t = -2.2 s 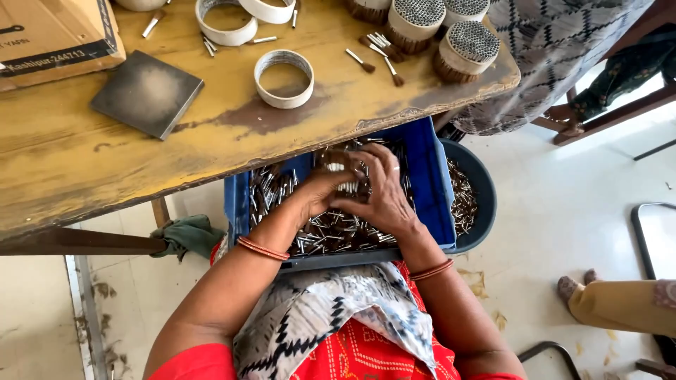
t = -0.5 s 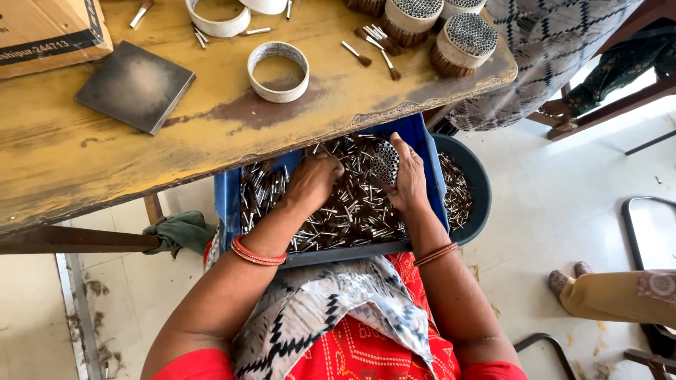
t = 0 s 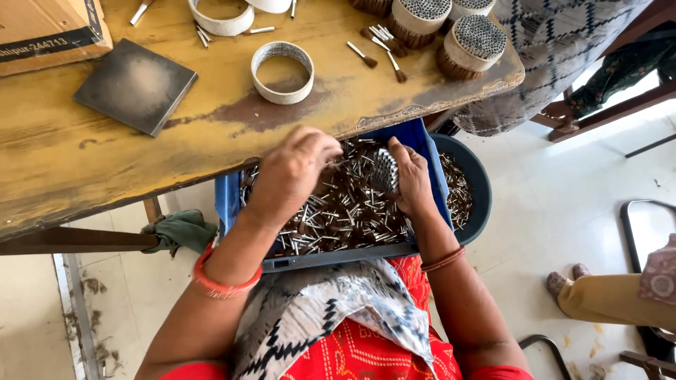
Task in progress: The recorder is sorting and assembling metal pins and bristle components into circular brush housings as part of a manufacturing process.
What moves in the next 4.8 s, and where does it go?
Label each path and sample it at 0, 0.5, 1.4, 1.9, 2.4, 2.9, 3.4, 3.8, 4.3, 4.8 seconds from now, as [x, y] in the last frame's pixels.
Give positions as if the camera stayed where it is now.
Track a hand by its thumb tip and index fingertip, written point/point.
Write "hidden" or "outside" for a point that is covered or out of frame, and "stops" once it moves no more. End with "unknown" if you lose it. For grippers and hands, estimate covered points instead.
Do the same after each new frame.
bundle of brown brush tips with metal ferrules: [386, 172] [370, 97] [306, 74] stops
bundle of brown brush tips with metal ferrules: hidden hidden hidden hidden hidden hidden hidden hidden [343, 189] [338, 166]
white cardboard ring: [283, 73] [296, 71] [312, 95] stops
left hand: [337, 153]/[335, 146] [310, 96]/outside [298, 150]/[300, 126] [311, 221]/[306, 203] [309, 158]/[286, 130] [349, 214]/[347, 164] [345, 223]/[359, 169] [341, 216]/[337, 156] [339, 197]/[335, 181] [352, 159]/[346, 166]
right hand: [399, 142]/[388, 148] [360, 59]/[365, 73] [362, 108]/[364, 109] [370, 203]/[360, 178] [378, 188]/[381, 175] [415, 201]/[417, 149] outside [344, 205]/[330, 155] [349, 203]/[353, 186] [344, 187]/[357, 167]

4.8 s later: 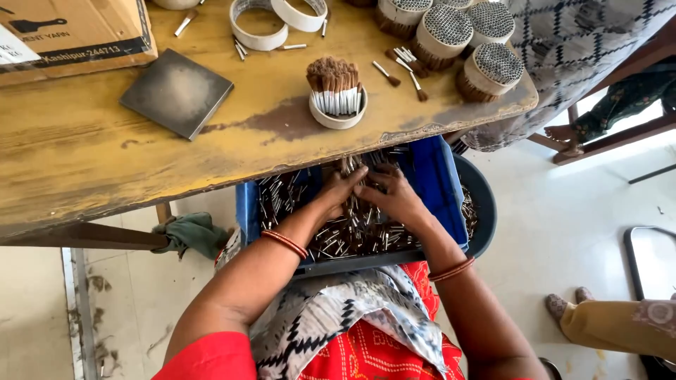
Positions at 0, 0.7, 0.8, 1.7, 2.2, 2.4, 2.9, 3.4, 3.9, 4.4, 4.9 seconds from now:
bundle of brown brush tips with metal ferrules: [353, 172] [352, 171] [359, 168] [367, 184] [363, 172] [364, 179] [364, 168] [363, 176] [361, 178] [359, 182] [365, 187]
left hand: [366, 167]/[358, 173] [366, 164]/[373, 173] [371, 182]/[368, 175] [379, 204]/[379, 179] [376, 186]/[367, 173] [374, 195]/[372, 179] [377, 182]/[369, 161] [376, 179]/[374, 172] [376, 196]/[376, 177] [364, 157]/[367, 159] [367, 156]/[376, 168]
right hand: [359, 192]/[371, 175] [367, 185]/[369, 177] [381, 173]/[384, 166] [374, 186]/[373, 175] [378, 178]/[383, 159] [372, 188]/[367, 179] [384, 173]/[384, 165] [390, 175]/[388, 163] [353, 204]/[366, 155] [383, 191]/[370, 169] [381, 186]/[380, 173]

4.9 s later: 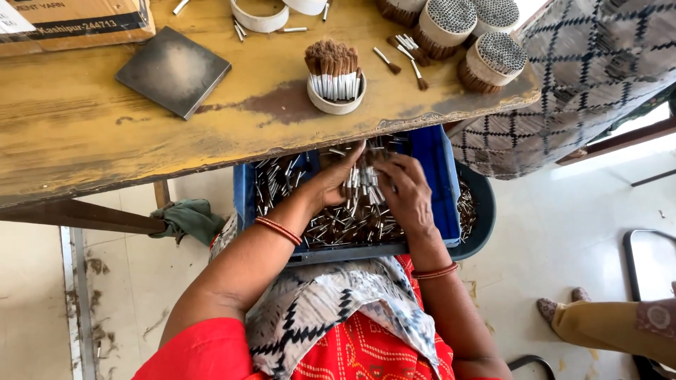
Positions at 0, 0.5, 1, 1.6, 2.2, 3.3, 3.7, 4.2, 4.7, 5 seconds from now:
bundle of brown brush tips with metal ferrules: [362, 177] [366, 164] [367, 158] [358, 170] [359, 171] [355, 189] [355, 188] [353, 186] [360, 184] [363, 184]
left hand: [365, 146]/[374, 159] [373, 181]/[373, 164] [375, 176]/[372, 153] [373, 169]/[378, 162] [372, 158]/[377, 159] [372, 184]/[372, 185] [374, 182]/[372, 183] [370, 181]/[366, 184] [375, 187]/[374, 180] [378, 189]/[377, 180]
right hand: [378, 176]/[378, 163] [375, 176]/[371, 167] [376, 168]/[388, 146] [349, 194]/[368, 150] [387, 167]/[384, 157] [478, 169]/[483, 182] [498, 226]/[489, 240] [610, 259]/[607, 268] [558, 246]/[555, 255] [449, 222]/[452, 221]

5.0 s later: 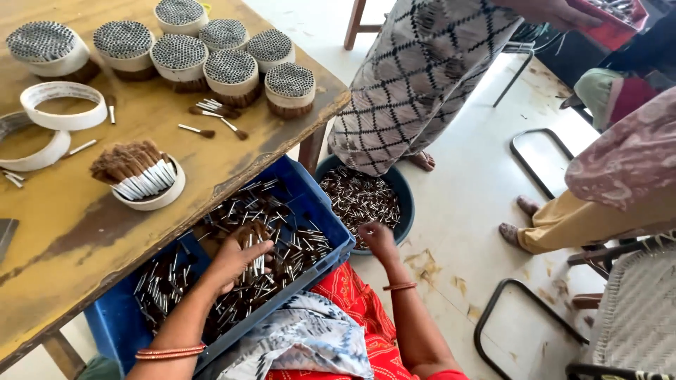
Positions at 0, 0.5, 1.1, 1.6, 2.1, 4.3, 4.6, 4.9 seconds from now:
bundle of brown brush tips with metal ferrules: [254, 247] [227, 251] [236, 243] [218, 244] [231, 240] [250, 207] [231, 223] [232, 225]
left hand: [269, 245]/[266, 235] [228, 245]/[228, 241] [250, 245]/[246, 235] [217, 219]/[227, 218] [218, 220]/[244, 224] unknown
right hand: [358, 228]/[361, 226] [213, 241]/[205, 234] [231, 243]/[225, 238] [232, 259]/[210, 242] [224, 265]/[220, 250] [251, 247]/[241, 208] [244, 241]/[239, 219] [245, 236]/[243, 214]

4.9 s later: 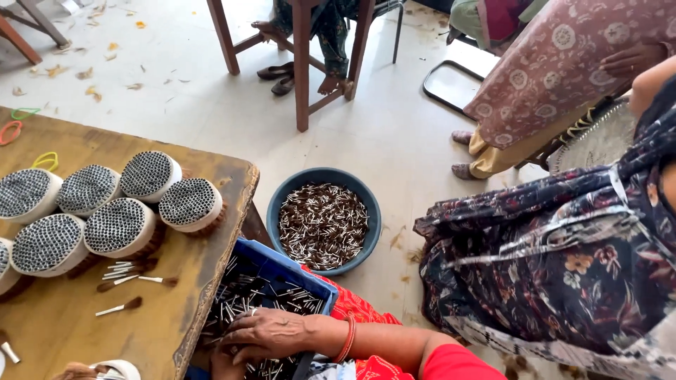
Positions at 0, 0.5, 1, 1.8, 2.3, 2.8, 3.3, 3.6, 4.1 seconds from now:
bundle of brown brush tips with metal ferrules: [220, 340] [229, 333] [227, 338] [230, 351] [234, 345] [229, 340] [218, 347] [230, 348] [224, 345]
left hand: [251, 335]/[239, 319] [253, 333]/[248, 320] [252, 335]/[243, 321] [223, 330]/[234, 324] [261, 343]/[260, 327] [256, 339]/[254, 321] [226, 333]/[231, 324] [257, 339]/[248, 320] [248, 338]/[241, 320]
right hand: [240, 362]/[225, 339] [248, 337]/[237, 330] [247, 358]/[218, 325] [252, 352]/[235, 350] outside/[217, 348] [249, 361]/[230, 355] [237, 365]/[218, 354] outside/[213, 342] outside/[210, 346]

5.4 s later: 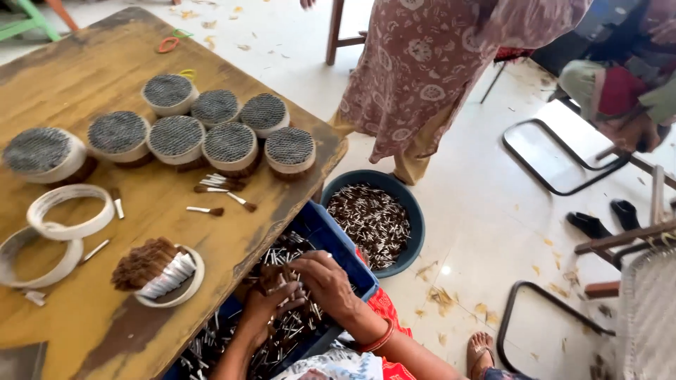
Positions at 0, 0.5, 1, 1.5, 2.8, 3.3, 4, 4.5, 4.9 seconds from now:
bundle of brown brush tips with metal ferrules: [280, 284] [273, 285] [269, 275] [275, 302] [276, 299] [271, 293] [263, 285] [269, 285] [268, 290]
left hand: [290, 284]/[288, 272] [298, 287]/[293, 275] [289, 277]/[279, 268] [297, 297]/[301, 282] [300, 311]/[304, 289] [288, 292]/[283, 280] [281, 289]/[275, 272] [262, 276]/[272, 270] [276, 296]/[278, 284]
right hand: [298, 279]/[288, 269] [281, 293]/[272, 280] [278, 295]/[271, 284] [268, 332]/[257, 279] [279, 326]/[258, 279] [267, 317]/[251, 286] [274, 293]/[267, 285] [277, 308]/[260, 299] [276, 318]/[267, 280]

